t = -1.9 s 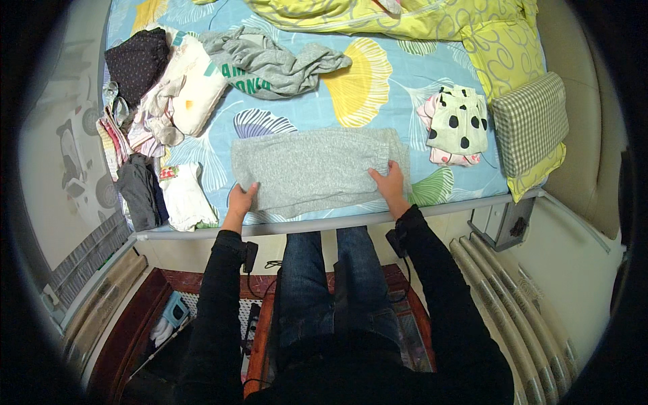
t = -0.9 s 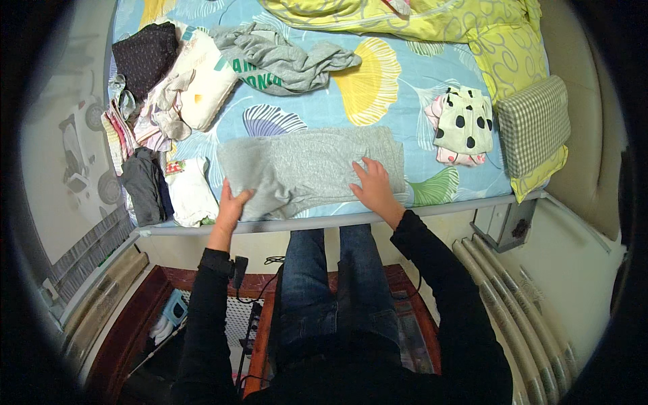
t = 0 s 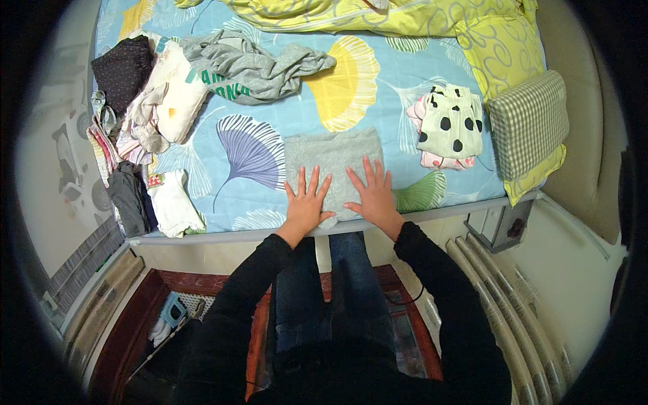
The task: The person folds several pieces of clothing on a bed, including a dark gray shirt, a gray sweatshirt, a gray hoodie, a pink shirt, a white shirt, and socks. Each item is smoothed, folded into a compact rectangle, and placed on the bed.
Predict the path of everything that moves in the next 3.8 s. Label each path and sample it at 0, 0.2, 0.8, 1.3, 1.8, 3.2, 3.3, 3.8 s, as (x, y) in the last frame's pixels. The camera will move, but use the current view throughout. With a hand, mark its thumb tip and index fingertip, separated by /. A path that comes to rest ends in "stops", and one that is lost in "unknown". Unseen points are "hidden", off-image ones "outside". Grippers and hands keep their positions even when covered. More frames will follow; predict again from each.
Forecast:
plain gray sweatpants: (334, 174) (334, 171) (334, 178) (215, 174) (199, 172) (116, 197) stops
left hand: (332, 216)/(330, 177) (330, 210)/(331, 173) (312, 185)/(306, 173) (215, 213)/(223, 200) (199, 198)/(205, 188) (226, 153)/(222, 141) (246, 119)/(247, 108) (260, 136)/(264, 120)
right hand: (352, 202)/(355, 168) (351, 202)/(351, 168) (366, 181)/(367, 173) (299, 170)/(294, 144) (320, 196)/(315, 185) (329, 188)/(327, 181) (337, 189)/(335, 182) (347, 182)/(345, 170)

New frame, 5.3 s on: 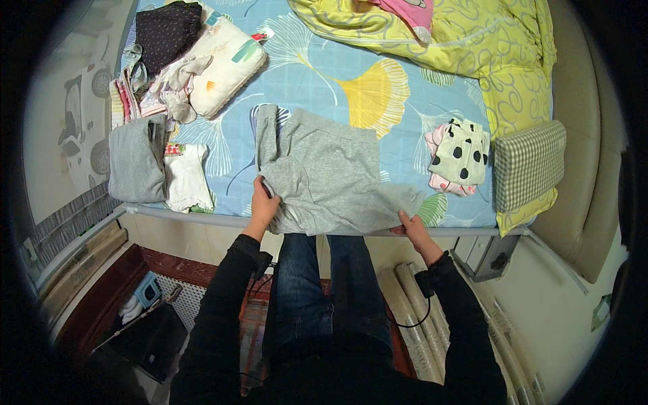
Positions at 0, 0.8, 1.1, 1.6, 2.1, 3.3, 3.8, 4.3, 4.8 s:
gray hoodie with green lettering: (326, 177) (254, 100) (294, 104) (330, 138) (332, 155) (332, 157) (319, 224) (326, 165) (333, 164)
left hand: (276, 194)/(263, 177) (109, 170)/(98, 164) (137, 248)/(120, 229) (263, 250)/(267, 244) (292, 225)/(289, 211) (266, 175)/(276, 183) (224, 234)/(241, 227) (239, 140)/(253, 137) (321, 187)/(312, 194)
right hand: (399, 212)/(395, 213) (448, 125)/(430, 121) (470, 137)/(456, 124) (415, 177)/(413, 180) (421, 176)/(417, 179) (371, 201)/(370, 204) (413, 250)/(401, 236) (423, 155)/(413, 145) (405, 188)/(407, 178)

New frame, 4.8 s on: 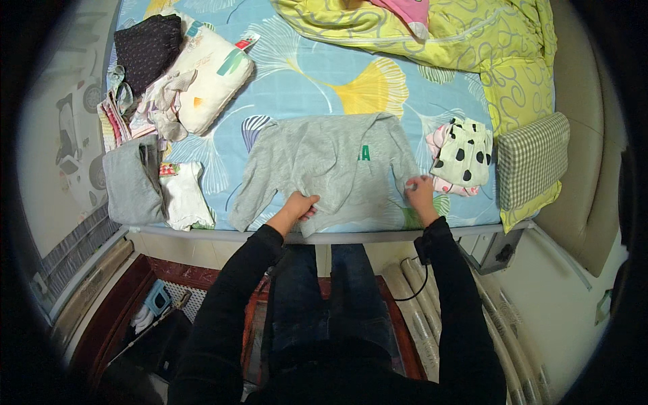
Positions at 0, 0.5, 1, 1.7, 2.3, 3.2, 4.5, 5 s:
gray hoodie with green lettering: (332, 170) (333, 145) (332, 149) (332, 150) (333, 155) (333, 155) (330, 161) (330, 149)
left hand: (320, 197)/(312, 203) (304, 131)/(302, 116) (305, 229)/(307, 216) (306, 232)/(307, 222) (267, 199)/(260, 191) (223, 205)/(221, 205) (292, 238)/(302, 229) (283, 169)/(277, 171)
right hand: (407, 190)/(408, 180) (426, 183)/(425, 175) (377, 211)/(378, 205) (377, 209)/(377, 207) (436, 149)/(446, 143) (435, 170)/(439, 156) (393, 226)/(385, 222) (386, 160)/(391, 153)

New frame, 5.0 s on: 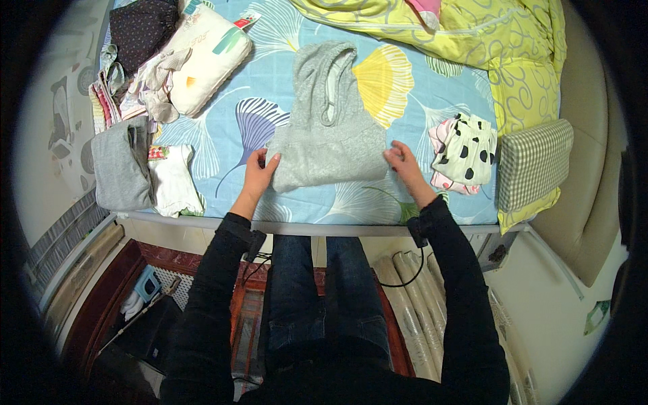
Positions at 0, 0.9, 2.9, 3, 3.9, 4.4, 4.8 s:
gray hoodie with green lettering: (328, 137) (328, 154) (326, 174) (325, 174) (323, 187) (155, 142) (129, 159)
left hand: (278, 155)/(271, 157) (331, 197)/(337, 175) (319, 207)/(321, 178) (321, 206)/(321, 177) (302, 204)/(300, 182) (141, 189)/(132, 171) (125, 191)/(129, 188)
right hand: (387, 152)/(391, 144) (369, 112)/(373, 98) (344, 210)/(337, 180) (344, 210)/(337, 180) (353, 188)/(359, 170) (259, 184)/(265, 128) (289, 191)/(287, 167)

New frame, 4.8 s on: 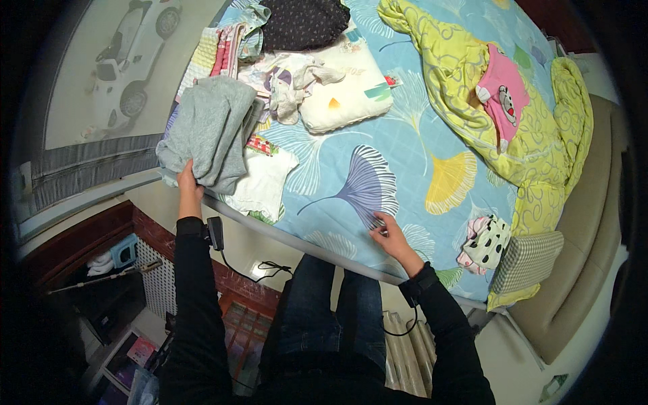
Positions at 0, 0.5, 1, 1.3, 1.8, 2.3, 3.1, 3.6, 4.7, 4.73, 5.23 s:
white lilac-patterned underwear: (273, 76) (273, 76) (273, 76) (278, 76) (307, 89) (386, 172) (397, 186) (438, 264) (428, 264) (431, 263) (416, 247)
pale pink shirt: (258, 73) (258, 73) (258, 73) (258, 73) (320, 92) (413, 178) stops
small cream sock: (286, 104) (286, 104) (286, 104) (286, 100) (286, 93) (352, 193) (340, 182) stops
small cream sock: (322, 76) (322, 76) (322, 76) (322, 76) (340, 73) (362, 139) stops
left hand: (192, 159)/(190, 157) (233, 163)/(217, 137) (316, 124)/(303, 93) (298, 101)/(296, 68) (293, 92)/(295, 78) (343, 191)/(340, 172) (375, 198)/(382, 181) (420, 250)/(425, 240) (368, 239)/(374, 235) (370, 238)/(375, 233) (367, 255)/(372, 247)
right hand: (370, 234)/(374, 214) (378, 235)/(379, 218) (399, 247)/(403, 230) (403, 264)/(406, 249) (393, 258)/(394, 249) (403, 251)/(406, 238) (403, 253)/(404, 239) (422, 256)/(424, 245) (433, 267)/(434, 260) (436, 265)/(437, 259) (415, 270)/(416, 262)

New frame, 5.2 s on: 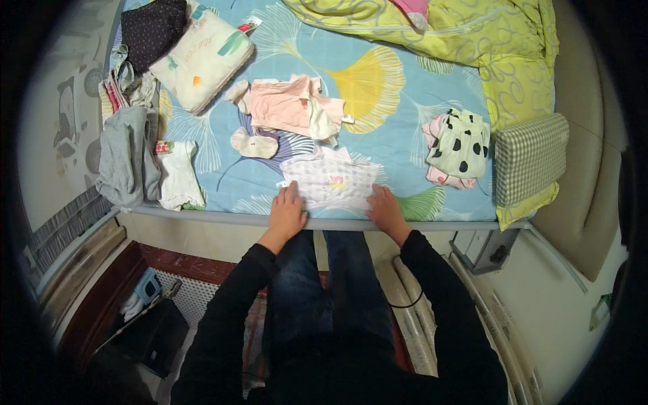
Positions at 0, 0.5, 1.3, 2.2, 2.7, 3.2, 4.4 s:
white lilac-patterned underwear: (332, 180) (358, 174) stops
white and pink underwear: (324, 119) (324, 122) (338, 203) (331, 183) (315, 178) (315, 180) (394, 166)
left hand: (301, 207)/(302, 196) (334, 152)/(338, 139) (292, 202)/(302, 180) (298, 193)/(277, 180) (294, 188)/(291, 192) (306, 198)/(300, 197) (323, 169)/(331, 166)
right hand: (372, 206)/(367, 196) (361, 189)/(364, 166) (372, 213)/(371, 206) (371, 191)/(377, 195) (307, 204)/(307, 194) (335, 177)/(331, 159) (411, 182)/(409, 165)

